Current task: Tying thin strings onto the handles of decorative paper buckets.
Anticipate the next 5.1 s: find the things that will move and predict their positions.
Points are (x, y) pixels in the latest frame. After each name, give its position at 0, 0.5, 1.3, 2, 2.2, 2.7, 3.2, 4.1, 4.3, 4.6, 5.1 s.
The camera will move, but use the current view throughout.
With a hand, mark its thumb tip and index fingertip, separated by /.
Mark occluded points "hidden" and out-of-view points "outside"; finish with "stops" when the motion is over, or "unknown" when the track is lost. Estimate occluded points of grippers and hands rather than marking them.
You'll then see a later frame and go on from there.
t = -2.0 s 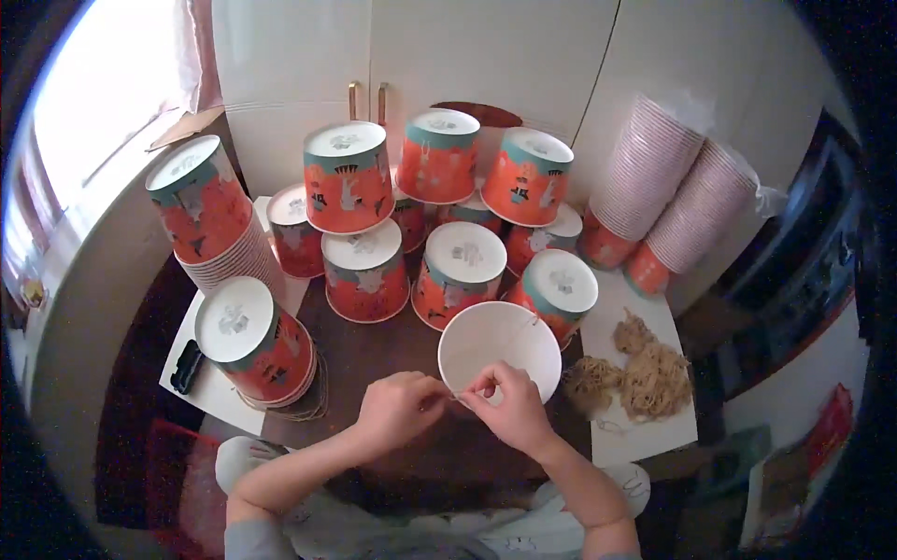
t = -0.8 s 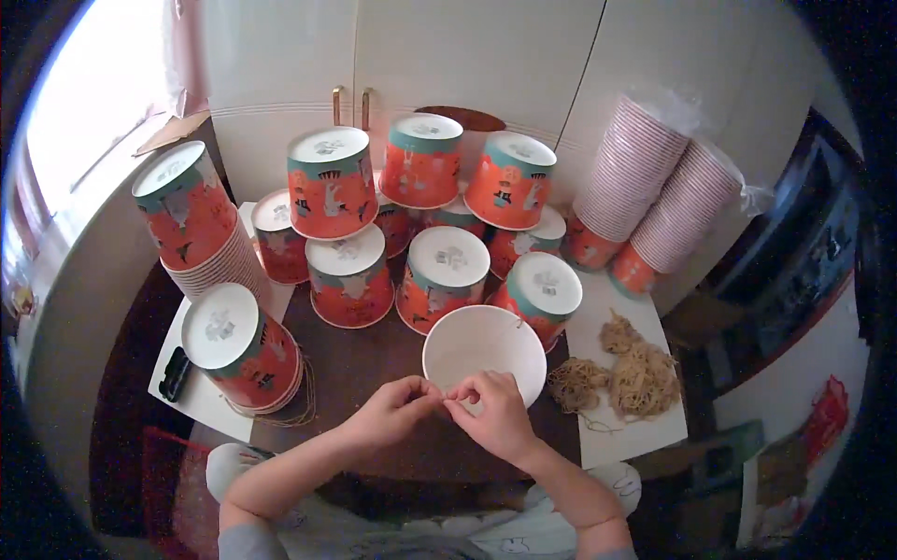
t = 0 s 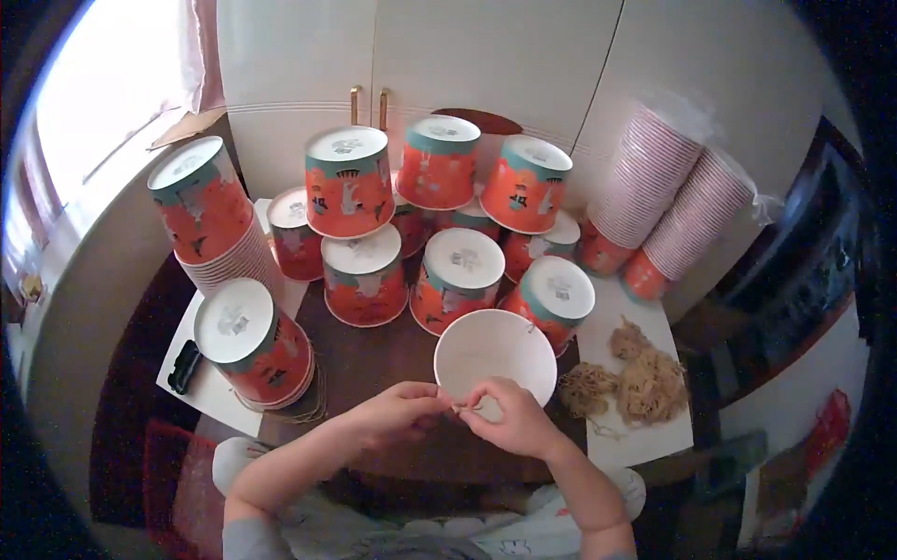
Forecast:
left hand: (447, 401)/(453, 406) (448, 398)/(454, 404) (448, 401)/(446, 399) (452, 406)/(452, 405) (450, 402)/(450, 400) (448, 396)/(449, 392) (446, 392)/(441, 390) (439, 395)/(436, 392) (440, 395)/(435, 391) (444, 405)/(440, 394) (448, 413)/(445, 399)
right hand: (462, 416)/(470, 403) (456, 409)/(468, 401) (466, 403)/(469, 397) (464, 402)/(468, 395) (464, 402)/(468, 394) (464, 401)/(468, 394) (464, 403)/(468, 397) (458, 411)/(461, 409) (457, 409)/(459, 407) (455, 405)/(456, 400) (457, 404)/(455, 391)

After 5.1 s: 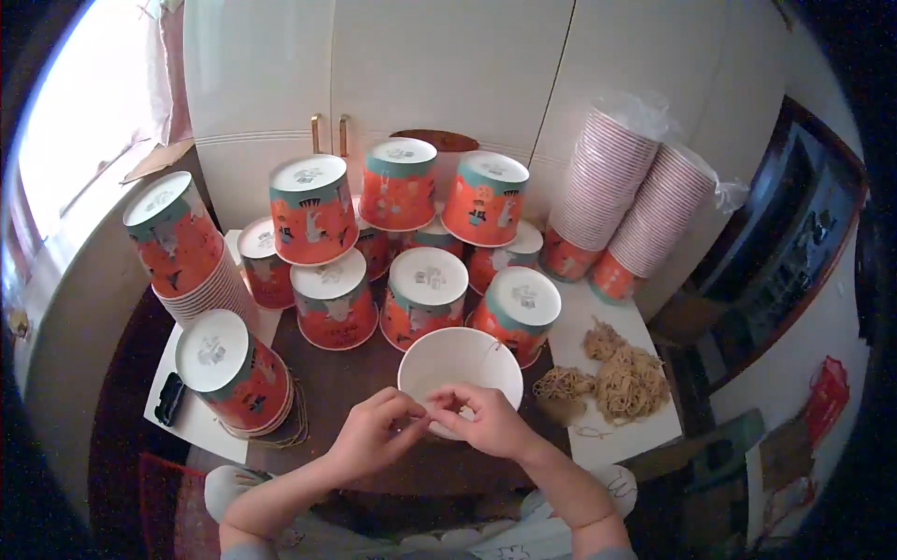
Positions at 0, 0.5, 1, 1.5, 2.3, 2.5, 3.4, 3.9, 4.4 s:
right hand: (432, 417)/(430, 405) (439, 411)/(435, 389) (433, 425)/(433, 407) (430, 422)/(431, 417) (441, 418)/(445, 410) (440, 417)/(444, 410) (439, 423)/(442, 411) (447, 398)/(459, 378) (451, 392)/(461, 375)

